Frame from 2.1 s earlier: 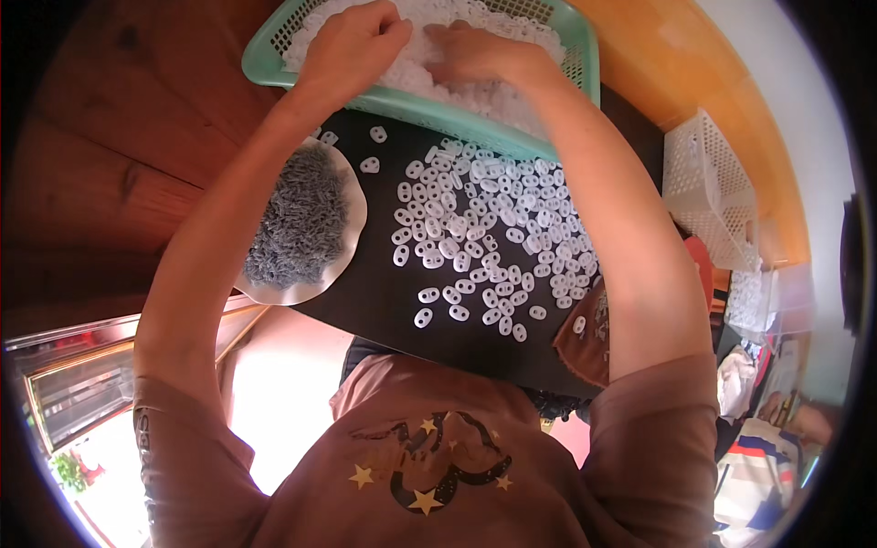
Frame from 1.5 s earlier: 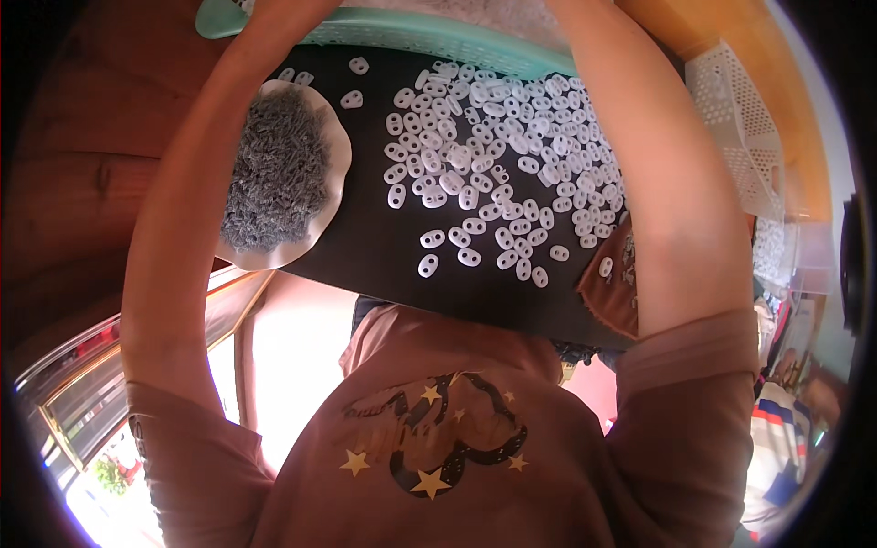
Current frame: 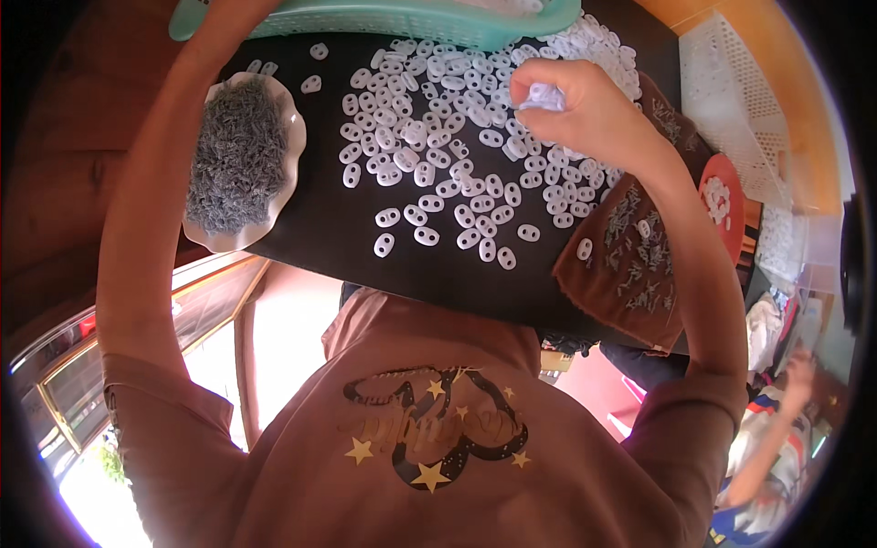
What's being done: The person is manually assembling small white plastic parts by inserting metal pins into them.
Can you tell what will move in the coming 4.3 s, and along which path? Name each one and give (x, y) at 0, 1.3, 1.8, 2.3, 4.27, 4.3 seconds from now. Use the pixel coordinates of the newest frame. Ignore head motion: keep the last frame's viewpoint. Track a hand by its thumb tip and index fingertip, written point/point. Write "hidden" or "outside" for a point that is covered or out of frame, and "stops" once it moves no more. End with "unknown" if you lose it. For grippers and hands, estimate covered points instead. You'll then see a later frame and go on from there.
handful of white plastic parts: (543, 97) (559, 104) hidden hidden hidden hidden
right hand: (526, 117)/(525, 108) (580, 85)/(563, 79) outside outside (528, 92)/(530, 71) (527, 94)/(530, 73)

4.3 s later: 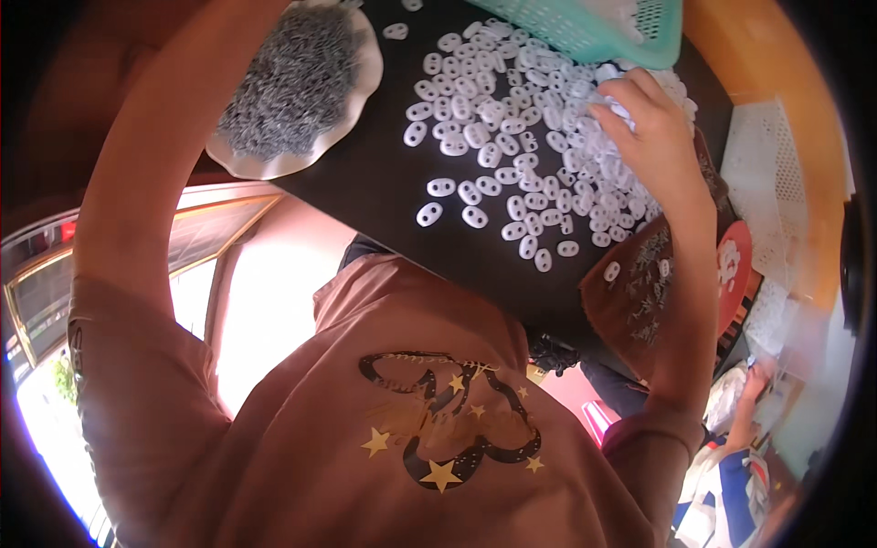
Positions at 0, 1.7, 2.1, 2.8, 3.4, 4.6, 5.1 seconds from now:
left hand: outside (458, 340)/(435, 316) (428, 517)/(398, 482) outside outside (435, 386)/(439, 387) (451, 257)/(479, 213)
right hand: (599, 112)/(608, 93) (595, 313)/(600, 298) (473, 371)/(479, 367) (426, 409)/(430, 400) (433, 409)/(436, 401) (555, 289)/(578, 263) (531, 247)/(534, 211)

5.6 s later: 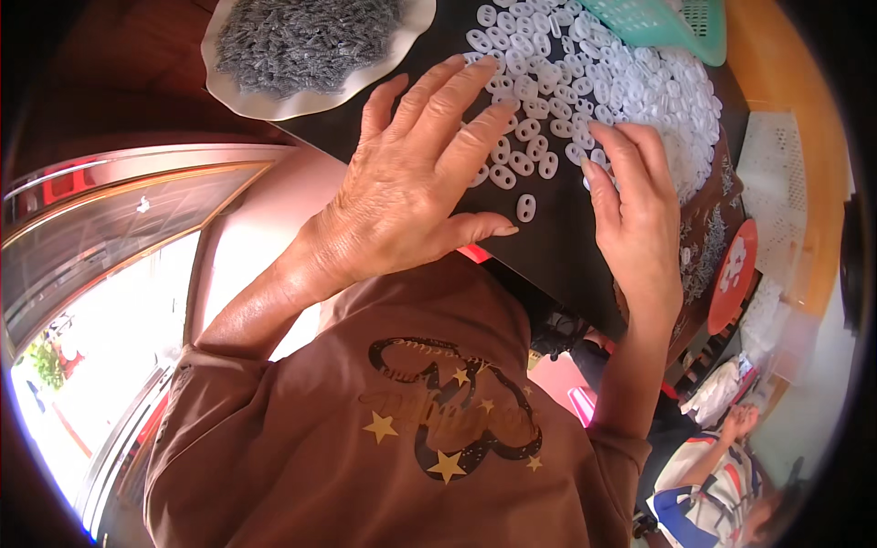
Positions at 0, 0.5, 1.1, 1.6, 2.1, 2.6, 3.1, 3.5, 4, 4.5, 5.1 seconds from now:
white oval two-hole plastic shell: hidden hidden hidden (501, 99) (501, 99) (501, 99) (501, 99) (501, 99) (530, 91) (558, 141) (588, 164)
left hand: (492, 225)/(511, 111) (486, 202)/(528, 111) (457, 182)/(478, 156) (463, 194)/(485, 167) (466, 185)/(480, 164) (476, 196)/(479, 165) (476, 196)/(473, 169) (473, 188)/(472, 167) (464, 147)/(484, 126) (540, 140)/(531, 137) (571, 163)/(562, 168)
right hand: (595, 163)/(599, 129) (596, 163)/(594, 131) (575, 151)/(590, 151) (581, 151)/(586, 146) (567, 107)/(555, 74) (541, 104)/(529, 81) (525, 103)/(529, 91) (527, 97)/(530, 78) (544, 104)/(542, 99) (565, 131)/(563, 145) (603, 150)/(594, 168)

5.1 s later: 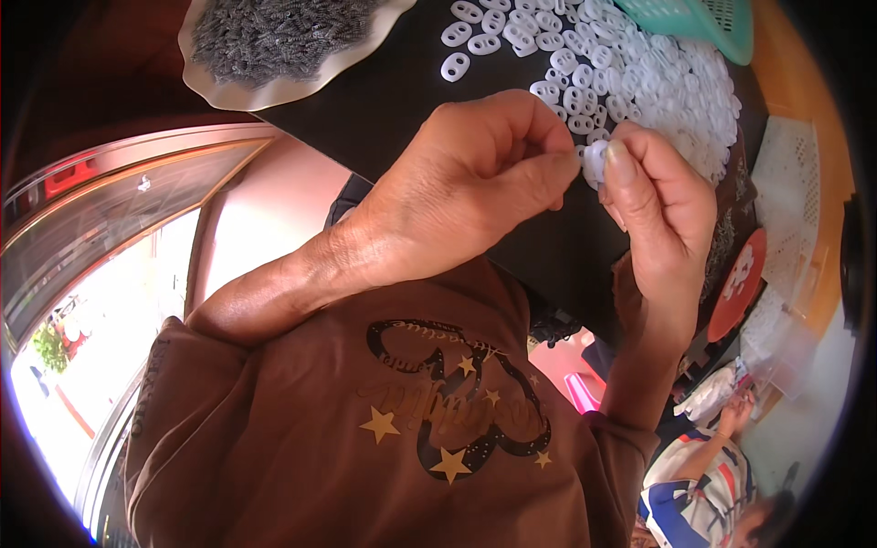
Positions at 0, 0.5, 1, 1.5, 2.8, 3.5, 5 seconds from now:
white oval two-hole plastic shell: (595, 163) (590, 156) (578, 172) (575, 184) (572, 200) (641, 263) hidden
left hand: (575, 162)/(565, 166) (590, 157)/(573, 189) (559, 182)/(570, 194) (552, 178)/(566, 203) (573, 177)/(567, 206) (611, 231)/(596, 246) (390, 132)/(441, 113)
right hand: (613, 149)/(601, 168) (595, 167)/(608, 148) (579, 191)/(602, 146) (563, 192)/(586, 152) (583, 216)/(574, 227) (656, 264)/(650, 279) (563, 106)/(553, 79)

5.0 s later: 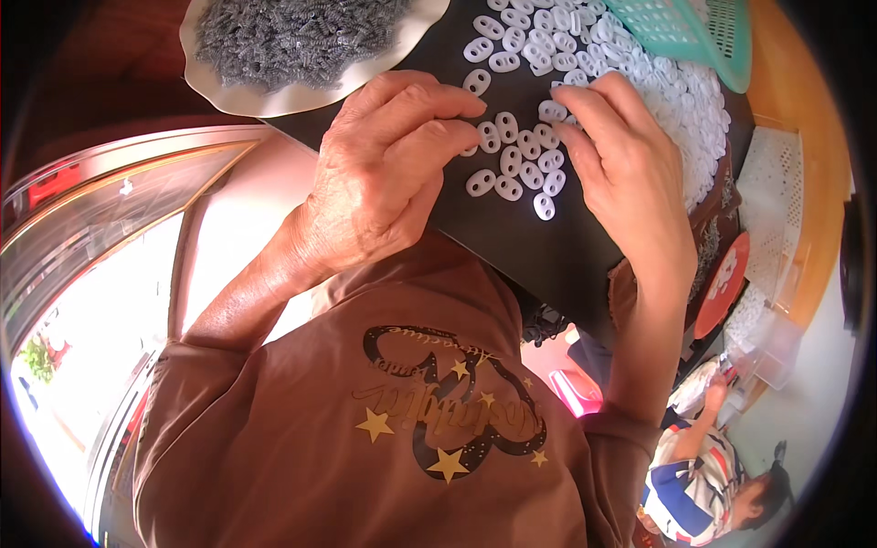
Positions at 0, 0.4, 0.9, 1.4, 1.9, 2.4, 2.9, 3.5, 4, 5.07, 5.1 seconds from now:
white oval two-hole plastic shell: (552, 111) (580, 99) hidden hidden hidden hidden hidden hidden hidden hidden hidden
white oval two-hole plastic shell: (537, 55) (537, 55) (542, 63) (598, 61) hidden hidden hidden hidden hidden hidden hidden
left hand: (411, 149)/(465, 134) (414, 150)/(465, 136) (424, 150)/(464, 134) (427, 148)/(467, 129) (390, 163)/(431, 157) (528, 241)/(569, 224) (530, 92)/(563, 84) (539, 88)/(537, 75) (531, 67)/(526, 66) (655, 266)/(634, 285) (656, 269)/(630, 285)
right hand: (574, 128)/(568, 102) (585, 104)/(598, 97) (558, 82)/(547, 55) (600, 75)/(599, 47) (613, 219)/(627, 208) (655, 288)/(658, 282) (649, 295)/(654, 288) (636, 310)/(641, 304) (631, 309)/(638, 302) (643, 281)/(650, 305) (636, 285)/(644, 306)

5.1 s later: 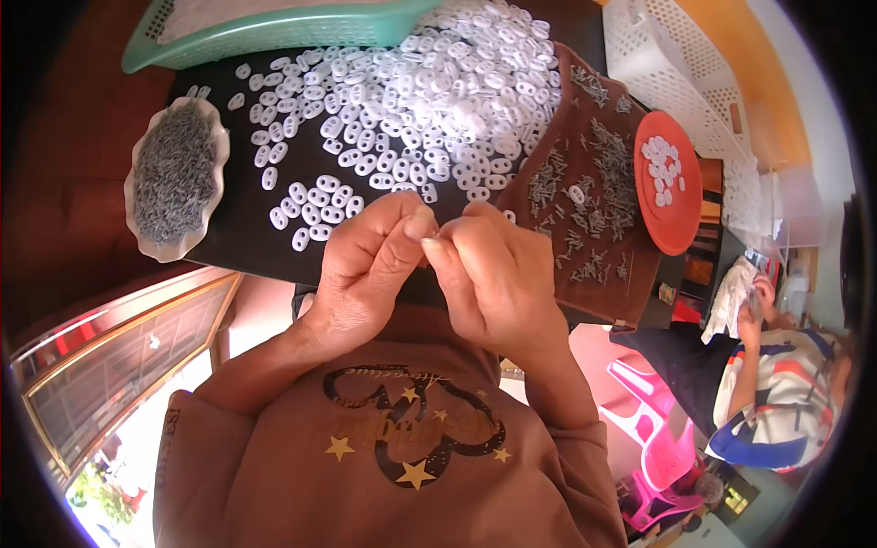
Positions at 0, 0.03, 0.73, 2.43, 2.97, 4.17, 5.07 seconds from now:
small white two-hole plastic insert: (426, 241) (428, 241) (445, 254) (443, 253) (445, 258) (447, 261) (490, 259)
left hand: (420, 220)/(432, 248) (418, 222)/(424, 250) (440, 264)/(436, 264) (435, 255)/(442, 261) (438, 259)/(440, 263) (437, 265)/(445, 265) (476, 250)/(499, 261)
right hand: (421, 240)/(460, 256) (420, 247)/(456, 261) (447, 256)/(462, 259) (600, 188)/(604, 184) (579, 200)/(589, 195) (594, 241)/(596, 235) (537, 247)/(540, 248)

